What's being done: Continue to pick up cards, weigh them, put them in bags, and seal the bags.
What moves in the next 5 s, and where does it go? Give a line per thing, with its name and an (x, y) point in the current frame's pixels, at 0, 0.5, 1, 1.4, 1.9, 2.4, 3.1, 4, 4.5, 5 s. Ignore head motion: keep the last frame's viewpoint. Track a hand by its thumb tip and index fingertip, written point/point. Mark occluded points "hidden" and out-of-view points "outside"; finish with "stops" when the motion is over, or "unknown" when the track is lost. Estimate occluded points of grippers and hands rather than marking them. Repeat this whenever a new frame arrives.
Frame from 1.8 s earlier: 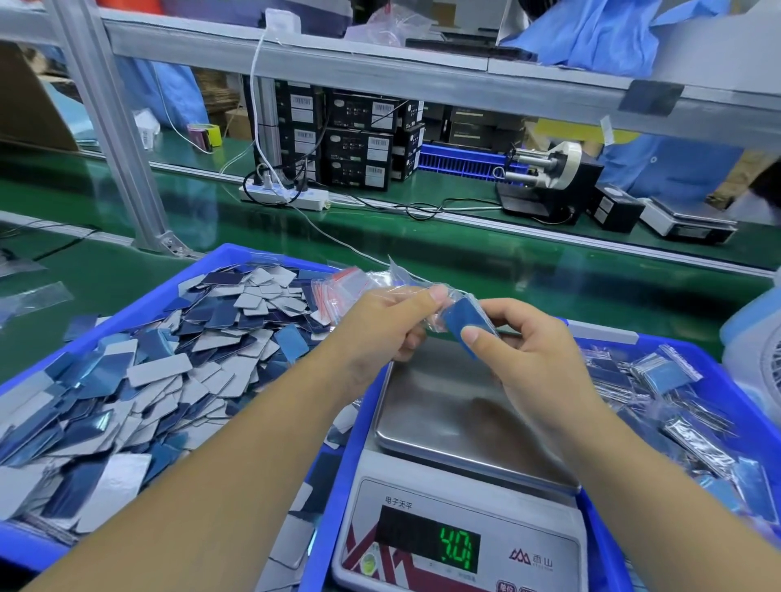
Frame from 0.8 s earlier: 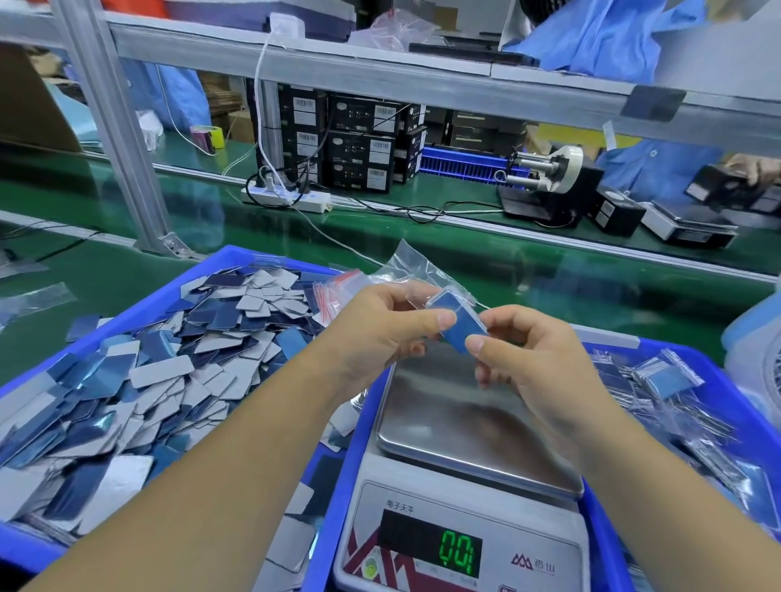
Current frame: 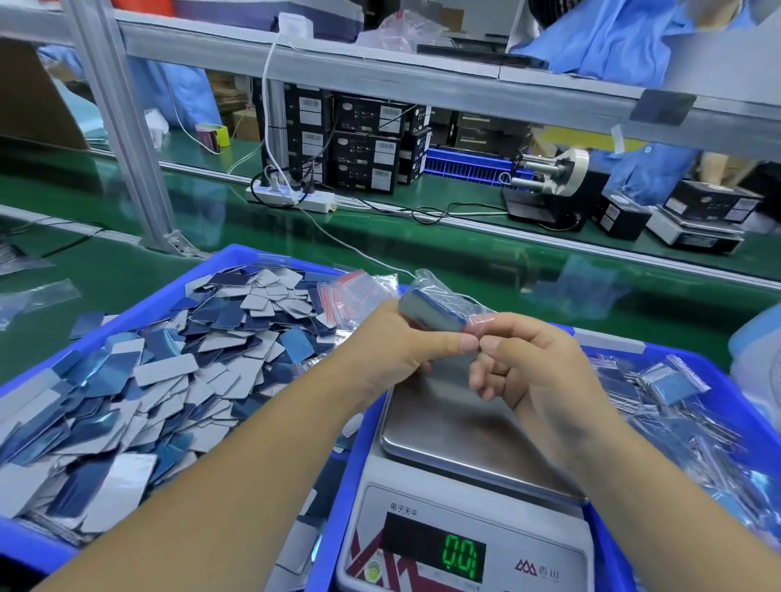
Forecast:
stack of blue cards: (430, 312) (456, 348) (461, 365) (462, 365) (461, 369) (461, 373) (464, 371) (473, 384) (484, 407) (484, 407)
small clear zip bag: (439, 303) (455, 339) (457, 356) (461, 356) (460, 360) (459, 368) (462, 365) (471, 378) (479, 404) (479, 404)
left hand: (480, 343)/(477, 330) (475, 357)/(484, 326) (465, 330)/(473, 325) (456, 333)/(455, 329) (462, 336)/(456, 334) (478, 346)/(478, 339) (464, 338)/(467, 337) (460, 336)/(461, 338) (441, 328)/(451, 337) (441, 331)/(448, 341)
right hand: (470, 344)/(469, 335) (471, 336)/(473, 339) (480, 341)/(480, 342) (483, 335)/(503, 316) (486, 341)/(500, 332) (472, 346)/(487, 338) (482, 342)/(500, 331) (479, 334)/(493, 347) (482, 357)/(489, 365) (469, 366)/(478, 372)

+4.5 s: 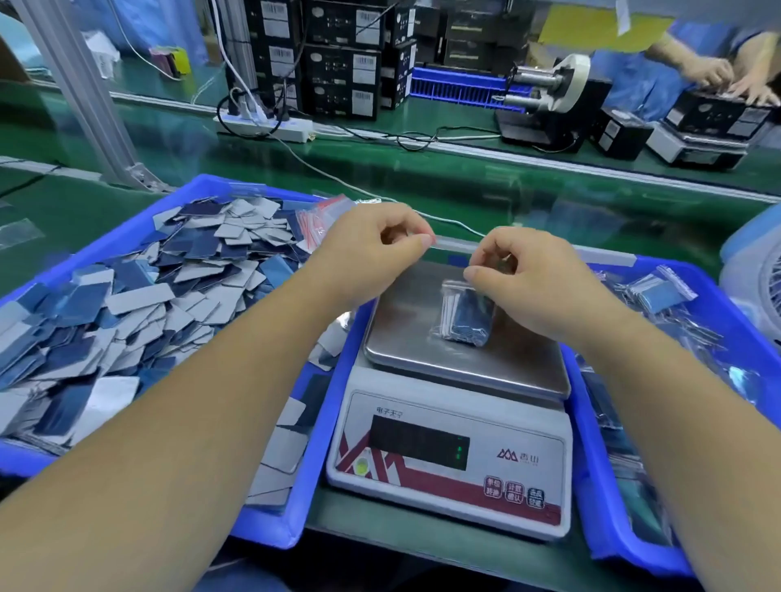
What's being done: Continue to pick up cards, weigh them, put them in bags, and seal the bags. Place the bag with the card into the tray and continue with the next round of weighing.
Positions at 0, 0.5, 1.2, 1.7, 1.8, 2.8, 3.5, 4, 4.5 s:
stack of blue cards: (470, 316) (470, 316) (477, 306) (611, 295) hidden hidden hidden hidden hidden
small clear zip bag: (465, 314) (465, 314) (468, 309) (597, 300) hidden hidden hidden hidden hidden
left hand: (424, 239)/(434, 246) (425, 243)/(431, 252) (427, 235)/(434, 246) (501, 261)/(506, 277) (507, 267)/(512, 281) (274, 250)/(272, 263) (267, 332)/(262, 283) (248, 332)/(235, 291) (214, 350)/(216, 295)
right hand: (467, 268)/(475, 275) (454, 277)/(463, 281) (446, 337)/(442, 297) (594, 318)/(605, 312) (607, 361)/(630, 354) (470, 323)/(494, 323) (404, 323)/(404, 331) (411, 323)/(407, 327) (417, 321)/(414, 328)

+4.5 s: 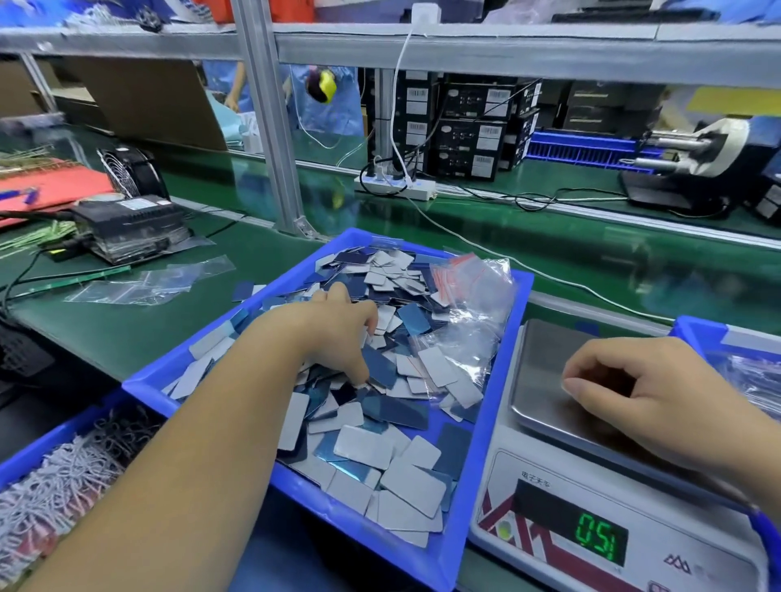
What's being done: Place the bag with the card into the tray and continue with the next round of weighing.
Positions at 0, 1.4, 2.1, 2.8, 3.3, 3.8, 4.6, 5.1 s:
bunch of blue and grey cards: hidden hidden hidden (407, 386) (407, 379) (561, 341) (615, 401) (615, 401)
left hand: (362, 384)/(367, 335) (415, 339)/(444, 327) (403, 339)/(399, 329) (409, 378)/(418, 362) (408, 389)/(399, 358) (568, 351)/(568, 322) (436, 336)/(428, 321) (420, 400)/(409, 362)
right hand: (568, 390)/(570, 398) (568, 391)/(572, 402) (574, 385)/(575, 396) (574, 384)/(577, 396) (584, 373)/(581, 385) (651, 308)/(648, 322) (640, 323)/(633, 337) (620, 333)/(618, 350)

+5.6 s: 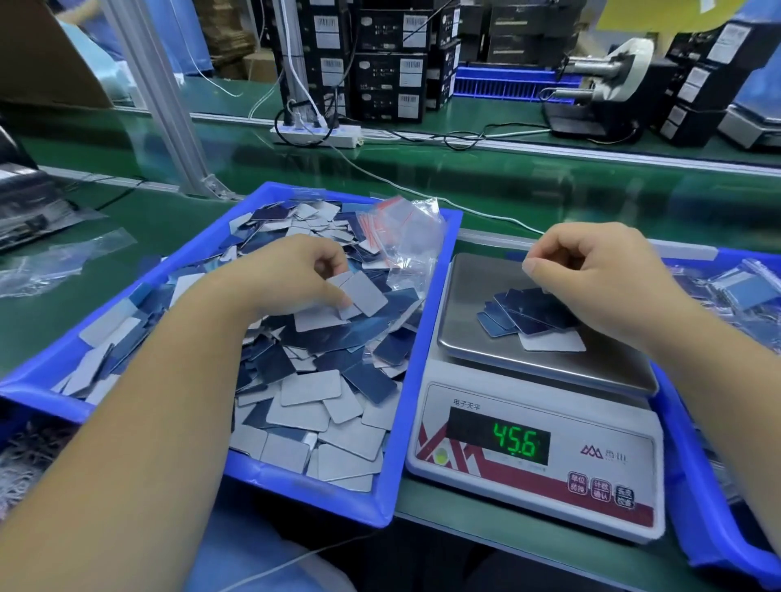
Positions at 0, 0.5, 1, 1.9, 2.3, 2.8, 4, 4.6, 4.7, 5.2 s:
small handful of grey cards: (344, 299) (338, 298) (539, 262) (506, 295) (506, 295) (506, 295) hidden hidden hidden hidden
left hand: (349, 305)/(339, 288) (333, 304)/(322, 280) (519, 264)/(523, 264) (434, 257)/(475, 251) (338, 371)/(333, 322) (329, 340)/(321, 312) (518, 251)/(511, 258) (508, 291)/(516, 274) (509, 308)/(498, 290) (523, 360)/(518, 300)
right hand: (529, 261)/(530, 276) (528, 263)/(529, 278) (597, 233)/(586, 245) (580, 238)/(569, 252) (543, 252)/(544, 268) (535, 260)/(537, 274) (559, 253)/(560, 267) (516, 280)/(514, 282) (519, 316)/(509, 291) (529, 399)/(508, 296)

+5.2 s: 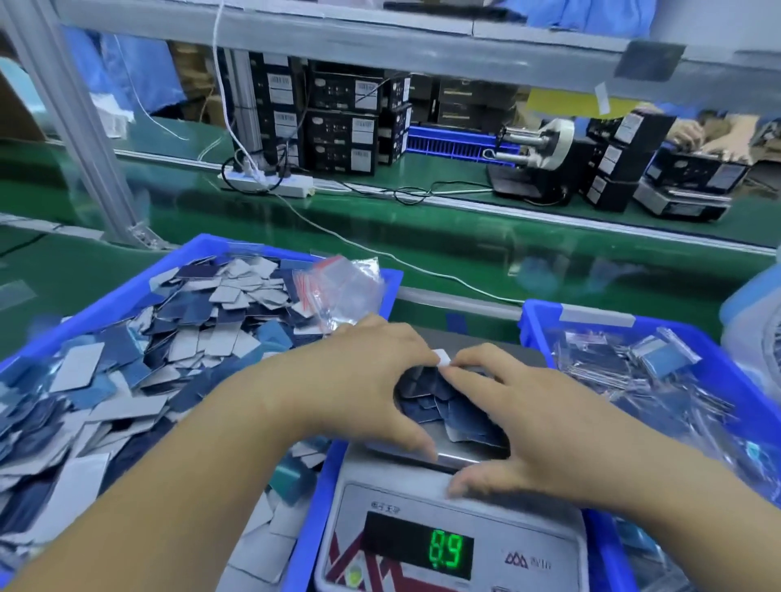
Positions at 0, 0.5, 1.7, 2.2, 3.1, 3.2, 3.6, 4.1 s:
bunch of blue and grey cards: (449, 405) (450, 422) (468, 366) (470, 372) (473, 373) (476, 368) (475, 361) (473, 350)
left hand: (444, 455)/(445, 380) (436, 441)/(452, 366) (432, 376)/(453, 371) (457, 401)/(456, 364) (433, 385)/(465, 343) (434, 379)/(464, 347) (455, 378)/(449, 371) (447, 371)/(415, 374)
right hand: (447, 506)/(434, 377) (438, 491)/(426, 407) (481, 383)/(464, 354) (464, 402)/(466, 373) (473, 397)/(475, 373) (469, 390)/(474, 372) (472, 381)/(473, 380) (487, 364)/(489, 368)

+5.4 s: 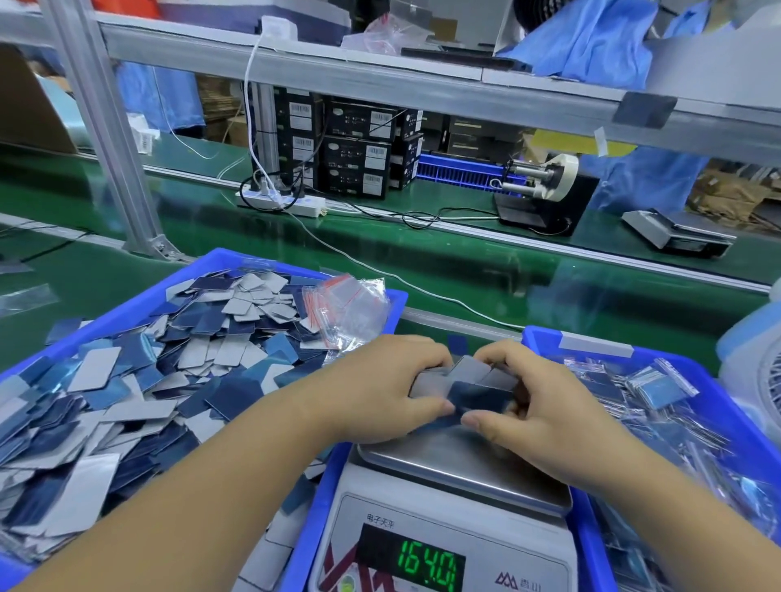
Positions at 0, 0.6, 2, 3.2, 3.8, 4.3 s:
single grey card: hidden hidden (496, 380) (460, 365) (463, 365) (528, 318)
left hand: (455, 403)/(447, 386) (453, 406)/(434, 397) (447, 384)/(444, 389) (452, 386)/(453, 376) (456, 383)/(442, 382) (451, 377)/(454, 372)
right hand: (461, 415)/(465, 372) (473, 399)/(469, 375) (502, 369)/(505, 374) (475, 367)/(463, 367) (465, 375)/(448, 355) (543, 324)/(552, 315)

